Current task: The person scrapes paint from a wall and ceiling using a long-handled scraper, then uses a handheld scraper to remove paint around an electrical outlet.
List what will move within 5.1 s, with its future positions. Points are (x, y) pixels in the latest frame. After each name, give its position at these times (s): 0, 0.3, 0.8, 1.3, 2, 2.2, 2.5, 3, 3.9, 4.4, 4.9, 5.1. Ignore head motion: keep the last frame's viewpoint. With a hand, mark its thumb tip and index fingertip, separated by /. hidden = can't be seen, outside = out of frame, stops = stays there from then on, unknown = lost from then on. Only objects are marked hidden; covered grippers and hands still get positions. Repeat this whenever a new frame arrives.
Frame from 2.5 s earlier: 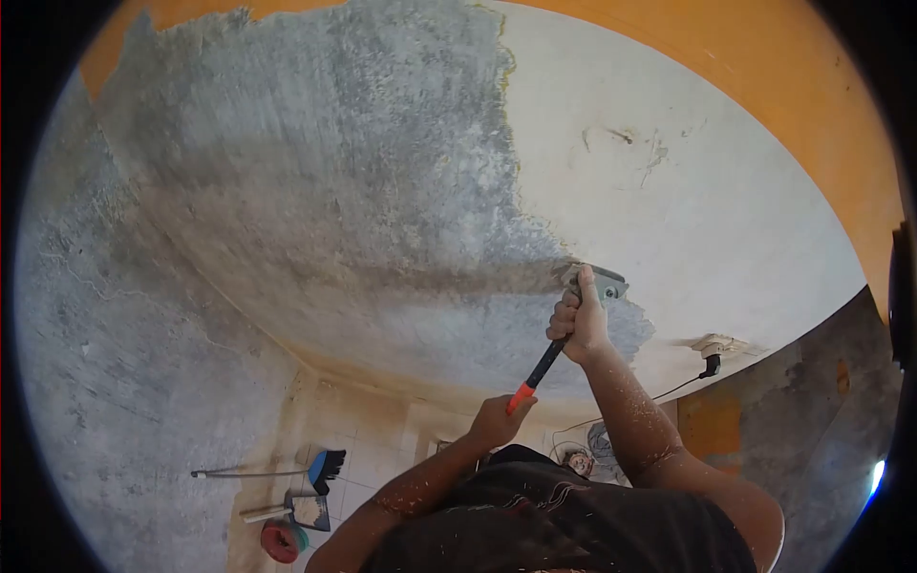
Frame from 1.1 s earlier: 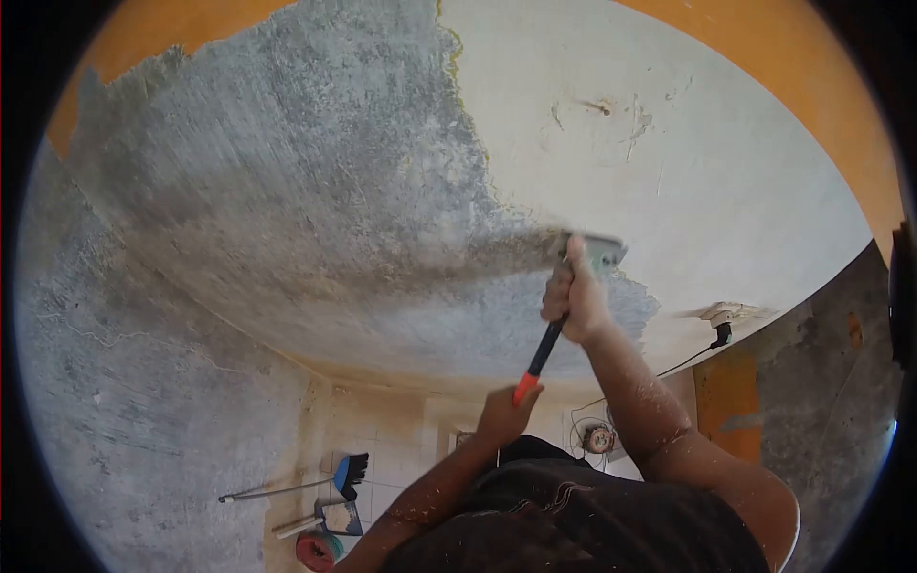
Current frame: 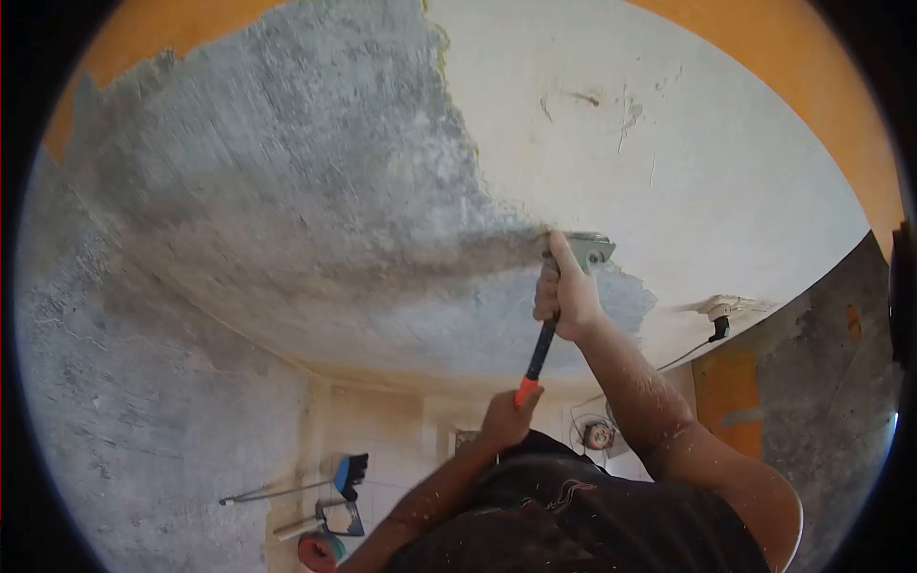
left hand: (540, 393)/(529, 414) (541, 394)/(529, 418) (542, 390)/(531, 417) (539, 393)/(526, 419) (530, 383)/(514, 411) (535, 396)/(520, 423) (529, 400)/(518, 422) (535, 383)/(520, 410) (528, 397)/(517, 424) (519, 402)/(507, 423) (517, 392)/(508, 418) (525, 395)/(515, 423)
right hand: (557, 241)/(569, 287) (559, 246)/(570, 290) (563, 238)/(572, 282) (550, 238)/(563, 279) (543, 229)/(550, 269) (540, 250)/(554, 289) (542, 249)/(555, 286) (556, 232)/(570, 275) (564, 247)/(576, 287) (568, 251)/(579, 288) (561, 245)/(571, 281) (561, 246)/(572, 283)

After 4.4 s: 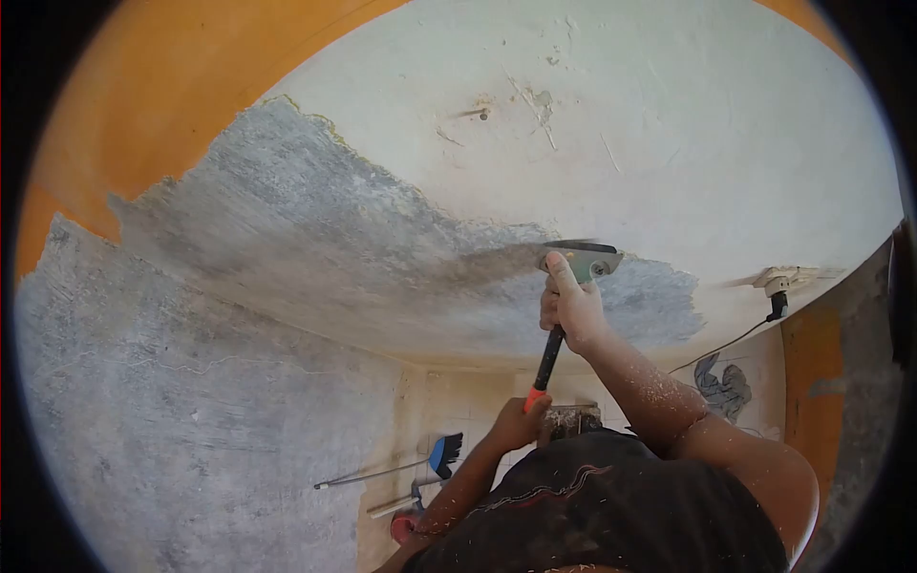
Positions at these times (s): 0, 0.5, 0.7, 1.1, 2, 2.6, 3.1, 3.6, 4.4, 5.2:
long-handled scraper with black and orange grip: (557, 328) (550, 321) (553, 325) (541, 310) (524, 278) (535, 327) (555, 334) (532, 354) (525, 318) (520, 315)
left hand: (543, 398)/(532, 417) (540, 388)/(534, 412) (549, 391)/(541, 417) (535, 379)/(526, 399) (528, 354)/(527, 378) (544, 391)/(542, 418) (551, 411)/(551, 423) (530, 424)/(533, 435) (534, 393)/(535, 411) (531, 391)/(528, 414)
right hand: (553, 254)/(571, 291) (543, 249)/(560, 284) (542, 250)/(561, 287) (533, 243)/(552, 279) (499, 194)/(511, 231) (505, 259)/(525, 282) (543, 273)/(543, 289) (512, 295)/(534, 317) (492, 265)/(522, 274) (489, 259)/(520, 274)

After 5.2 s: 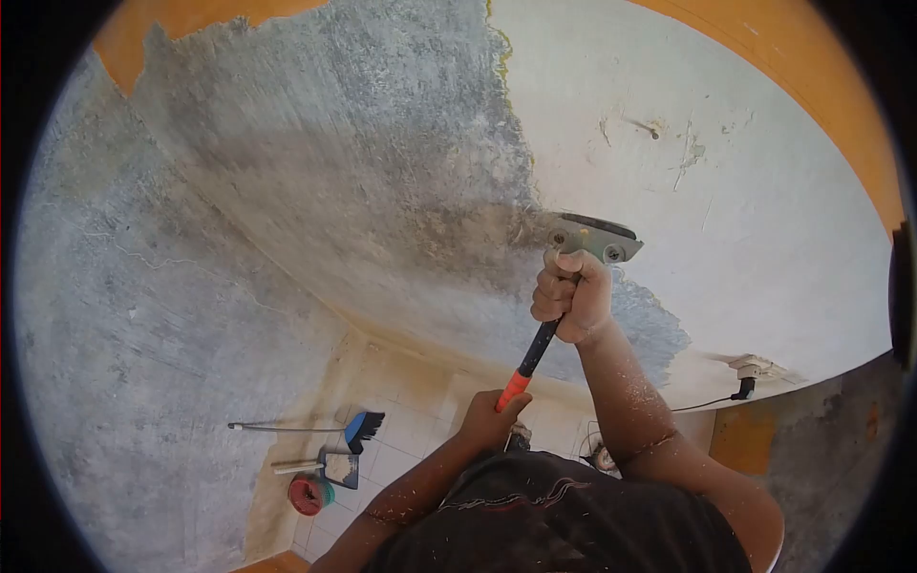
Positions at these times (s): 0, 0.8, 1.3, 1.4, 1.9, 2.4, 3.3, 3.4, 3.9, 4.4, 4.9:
long-handled scraper with black and orange grip: (553, 319) (537, 328) (531, 303) (530, 306) (531, 328) (523, 300) (523, 306) (524, 303) (512, 269) (474, 266) (505, 275)
left hand: (527, 397)/(512, 418) (509, 403)/(495, 424) (499, 384)/(488, 406) (498, 385)/(488, 403) (506, 407)/(497, 422) (489, 383)/(480, 399) (491, 391)/(479, 411) (492, 389)/(480, 410) (469, 360)/(459, 383) (380, 405)/(406, 354) (459, 379)/(453, 362)
right hand: (562, 256)/(582, 281) (542, 265)/(556, 288) (535, 246)/(549, 267) (536, 246)/(548, 264) (531, 267)/(546, 287) (531, 239)/(542, 262) (525, 240)/(539, 267) (525, 231)/(541, 256) (518, 197)/(538, 225) (482, 181)/(498, 217) (513, 191)/(531, 232)

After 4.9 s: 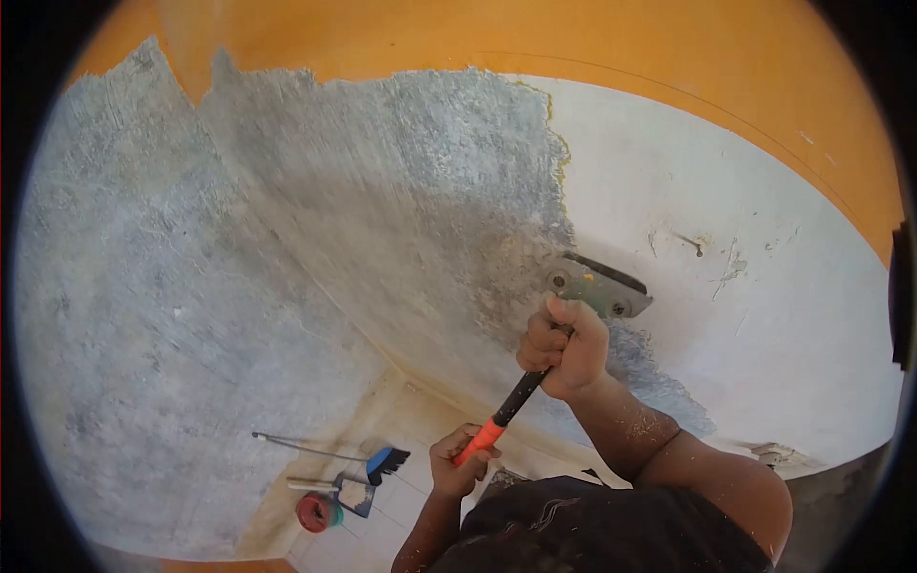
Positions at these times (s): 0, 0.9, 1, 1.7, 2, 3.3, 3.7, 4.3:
long-handled scraper with black and orange grip: (543, 364) (532, 352) (531, 345) (539, 328) (540, 333) (530, 301) (526, 318) (534, 297)
left hand: (486, 449)/(483, 431) (459, 435)/(469, 424) (452, 429)/(461, 416) (460, 420)/(474, 411) (463, 425)/(476, 417) (440, 406)/(452, 411) (438, 418)/(449, 406) (442, 405)/(459, 396)
right hand: (559, 291)/(571, 331) (549, 293)/(559, 327) (553, 277)/(561, 315) (561, 260)/(572, 306) (554, 262)/(568, 302) (558, 214)/(561, 248) (552, 239)/(562, 285) (558, 201)/(558, 229)

